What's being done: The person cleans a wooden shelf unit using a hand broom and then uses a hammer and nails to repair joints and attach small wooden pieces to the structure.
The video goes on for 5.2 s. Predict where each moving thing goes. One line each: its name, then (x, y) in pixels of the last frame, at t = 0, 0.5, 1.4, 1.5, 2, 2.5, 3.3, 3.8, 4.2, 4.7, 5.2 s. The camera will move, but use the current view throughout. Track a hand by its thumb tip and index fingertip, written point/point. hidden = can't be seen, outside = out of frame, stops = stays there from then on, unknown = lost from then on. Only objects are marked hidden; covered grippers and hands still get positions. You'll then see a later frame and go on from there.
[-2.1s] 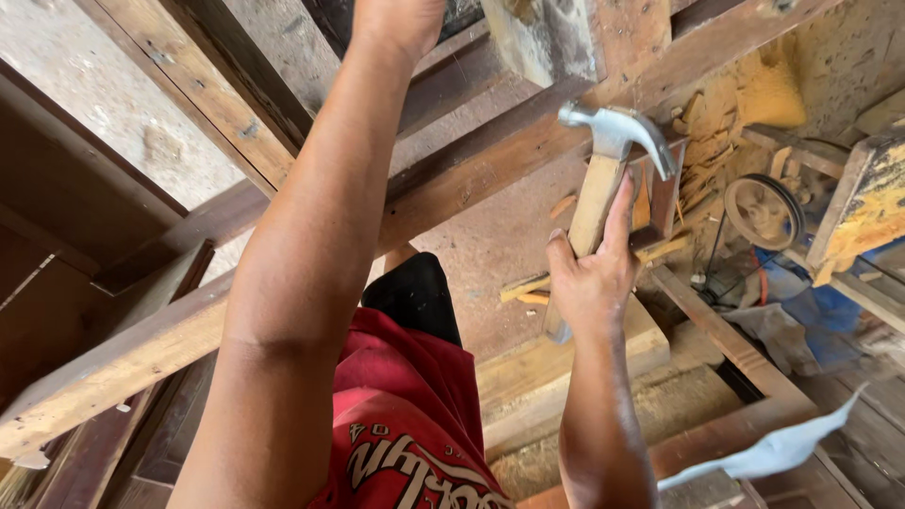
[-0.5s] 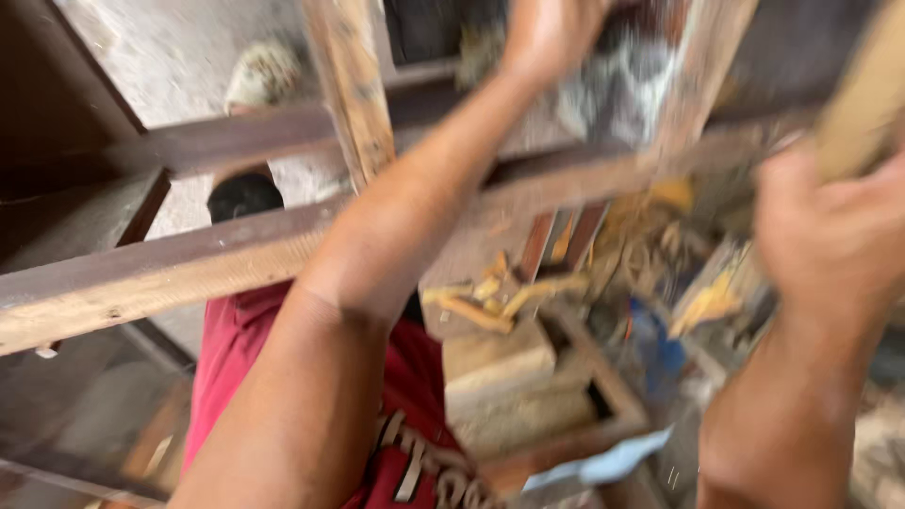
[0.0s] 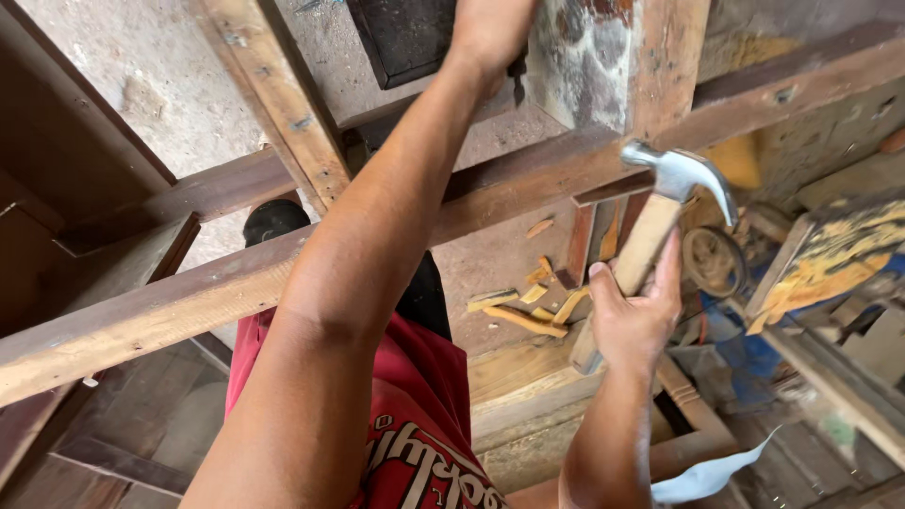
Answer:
claw hammer with wooden handle: (643, 245) (723, 183) (750, 121) (700, 118) (680, 38) (574, 70) (564, 88) (710, 87) (737, 278) (693, 59) (673, 121)
chisel with dark brown handle: (518, 78) hidden hidden hidden (529, 16) (522, 15) (518, 24) (522, 5) outside outside outside
left hand: outside/(521, 15) outside/(545, 1) outside/(510, 6) (523, 9)/(513, 9) (533, 50)/(525, 23) (526, 46)/(524, 27) (530, 56)/(532, 16) (545, 14)/(536, 0) (585, 40)/outside (578, 45)/(566, 12) unknown
right hand: (598, 265)/(675, 217) (668, 222)/(778, 152) (687, 187)/(748, 89) (660, 189)/(727, 78) (655, 127)/(679, 115) (599, 134)/(578, 37) (594, 133)/(557, 41) (688, 156)/(721, 92) (684, 172)/(714, 115) (650, 139)/(661, 80) (637, 171)/(668, 94)

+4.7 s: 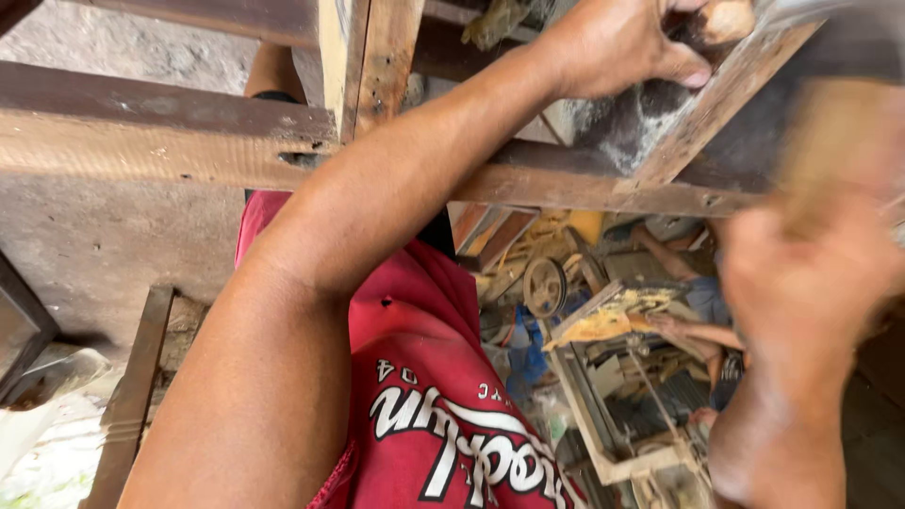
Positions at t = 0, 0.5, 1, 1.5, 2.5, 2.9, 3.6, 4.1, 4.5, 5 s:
claw hammer with wooden handle: (829, 153) (829, 199) (832, 126) (831, 114) (812, 252) (818, 270) (783, 110) (855, 189) (712, 276) (598, 297)
chisel with dark brown handle: (714, 23) (689, 13) (666, 4) outside outside outside (652, 43) (660, 145) (666, 241) (578, 288)
crumpled translucent yellowish scrap: (493, 23) (493, 23) (493, 23) (493, 23) (493, 23) (493, 23) (493, 23) (493, 23) (493, 23) outside
right hand: (747, 196)/(792, 155) (770, 225)/(830, 176) (743, 170)/(797, 111) (752, 207)/(812, 156) (749, 155)/(791, 89) (761, 173)/(812, 114) (761, 170)/(811, 117) (784, 220)/(850, 186) (646, 294)/(715, 243) (577, 309)/(594, 279)

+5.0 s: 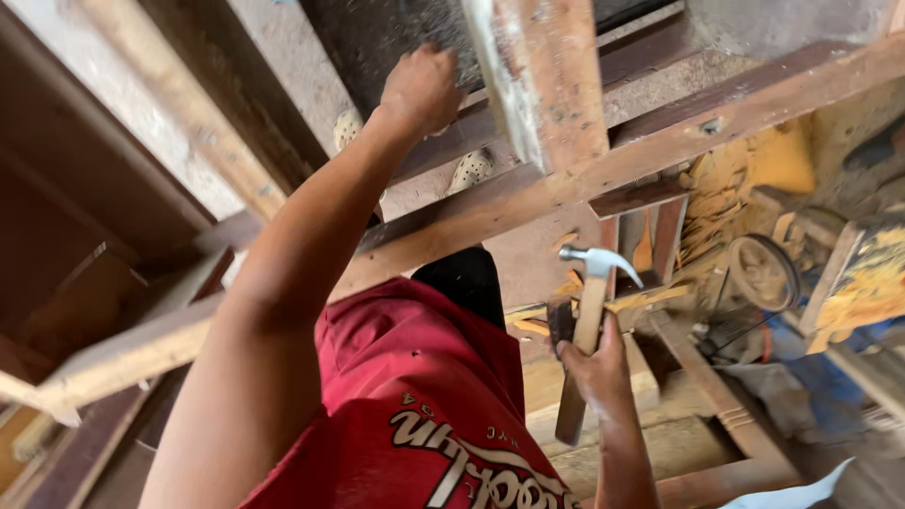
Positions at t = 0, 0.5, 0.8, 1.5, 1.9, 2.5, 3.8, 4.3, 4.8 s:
claw hammer with wooden handle: (587, 325) (576, 325) (597, 314) (445, 388) (390, 378) (434, 310) (278, 408) (351, 324) (421, 316)
chisel with dark brown handle: (561, 322) (552, 321) (565, 313) (413, 395) (362, 385) (402, 312) (305, 411) (403, 325) (465, 314)
crumpled translucent yellowish scrap: (423, 124) (467, 80) (413, 158) (325, 337) (317, 335) (266, 353) outside (445, 482) (599, 486)
left hand: (468, 92)/(450, 65) (478, 79)/(459, 72) (419, 177)/(424, 149) (300, 368)/(309, 334) (304, 368)/(298, 332) (227, 384)/(234, 385) (313, 507)/(310, 500) (437, 466)/(432, 459) (591, 467)/(593, 465)
right hand: (564, 343)/(579, 308) (557, 342)/(569, 309) (561, 345)/(568, 287) (422, 435)/(406, 348) (375, 425)/(353, 345) (408, 344)/(397, 273) (325, 429)/(277, 392) (424, 348)/(384, 311) (505, 334)/(457, 298)

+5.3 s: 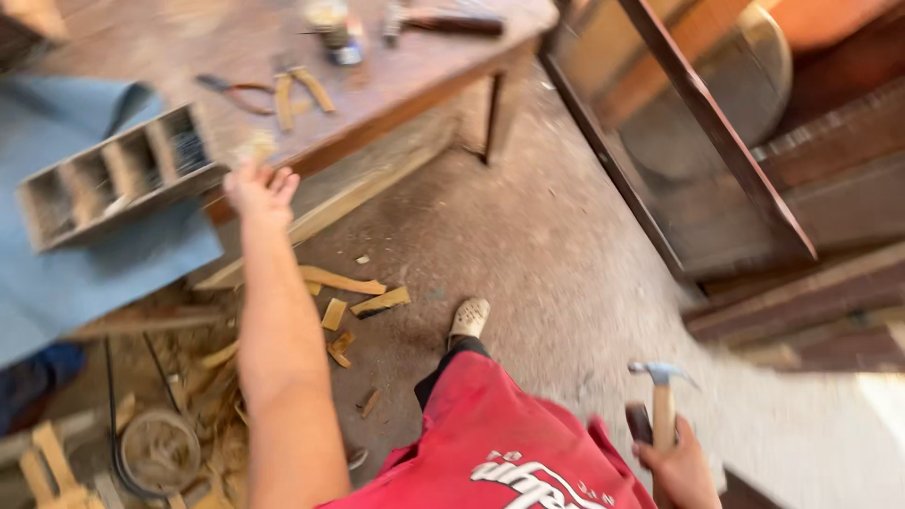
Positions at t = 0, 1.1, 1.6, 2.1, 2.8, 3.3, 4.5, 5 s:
claw hammer with wooden handle: (663, 420) (821, 486) outside outside (898, 367) hidden (884, 405) outside
chisel with dark brown handle: (639, 424) (821, 465) outside outside (870, 364) hidden (855, 400) (872, 506)
pincers with orange handles: outside outside outside outside outside (652, 483) outside outside
left hand: (255, 160)/(248, 162) (804, 457)/(806, 438) outside outside (844, 368)/(860, 360) (834, 373)/(842, 360) (848, 400)/(848, 393) (863, 505)/(866, 495)
right hand: (637, 446)/(670, 420) (804, 489)/(833, 480) outside outside (683, 494)/(671, 489) (645, 436)/(630, 452) outside outside

